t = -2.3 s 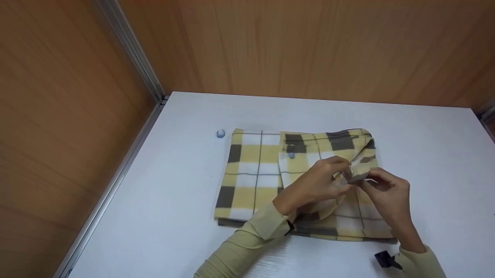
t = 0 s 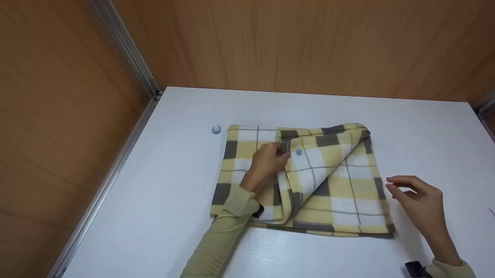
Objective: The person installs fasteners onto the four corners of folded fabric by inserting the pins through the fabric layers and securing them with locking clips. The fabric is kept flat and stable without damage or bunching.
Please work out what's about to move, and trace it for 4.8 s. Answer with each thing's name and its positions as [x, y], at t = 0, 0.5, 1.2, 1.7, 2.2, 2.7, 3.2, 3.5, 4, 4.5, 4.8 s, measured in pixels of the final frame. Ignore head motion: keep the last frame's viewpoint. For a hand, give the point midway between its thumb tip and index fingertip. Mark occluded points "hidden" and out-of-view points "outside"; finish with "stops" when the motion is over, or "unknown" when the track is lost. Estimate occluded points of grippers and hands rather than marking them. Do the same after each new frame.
thin fastener pin: [492, 212] [492, 212] [492, 212] [492, 212] [492, 212] [492, 212] [492, 214] [490, 216] [489, 218] [482, 211] [477, 206]

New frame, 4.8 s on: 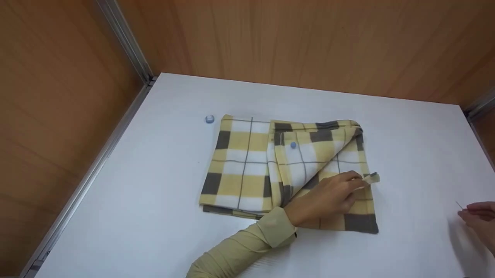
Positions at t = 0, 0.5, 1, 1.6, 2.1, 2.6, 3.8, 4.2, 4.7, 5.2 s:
thin fastener pin: [460, 206] [445, 195] [422, 185] [379, 170] [355, 165] [350, 165] hidden hidden hidden hidden
left hand: [357, 189] [353, 178] [346, 167] [342, 160] [339, 161] [342, 162] [338, 160] [334, 161] [329, 162] [334, 166]
right hand: [462, 208] [447, 199] [422, 190] [380, 175] [356, 168] [350, 166] [342, 168] [342, 169] [341, 169] [345, 166]

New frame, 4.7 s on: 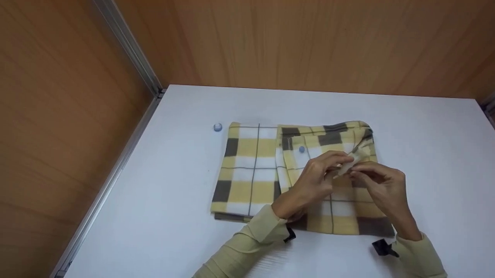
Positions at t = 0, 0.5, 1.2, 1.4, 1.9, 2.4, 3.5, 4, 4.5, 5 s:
round blue locking clip: [217, 127] [217, 127] [217, 127] [217, 127] [217, 127] [217, 127] [219, 126] [218, 130] [217, 133] [240, 126]
left hand: [339, 165] [344, 169] [293, 157] [276, 150] [239, 135] [223, 127] [219, 125] [215, 134] [216, 133] [240, 127]

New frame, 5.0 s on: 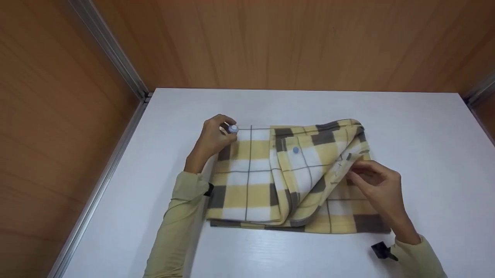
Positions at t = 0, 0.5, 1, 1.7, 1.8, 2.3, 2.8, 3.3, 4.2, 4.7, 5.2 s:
round blue locking clip: [233, 129] [266, 137] [296, 151] [325, 162] [327, 163] [332, 164] [334, 165] [335, 166] [334, 165] hidden hidden
left hand: [232, 130] [265, 137] [298, 151] [327, 165] [329, 165] [333, 166] [335, 167] [337, 168] [338, 167] [342, 170] unknown

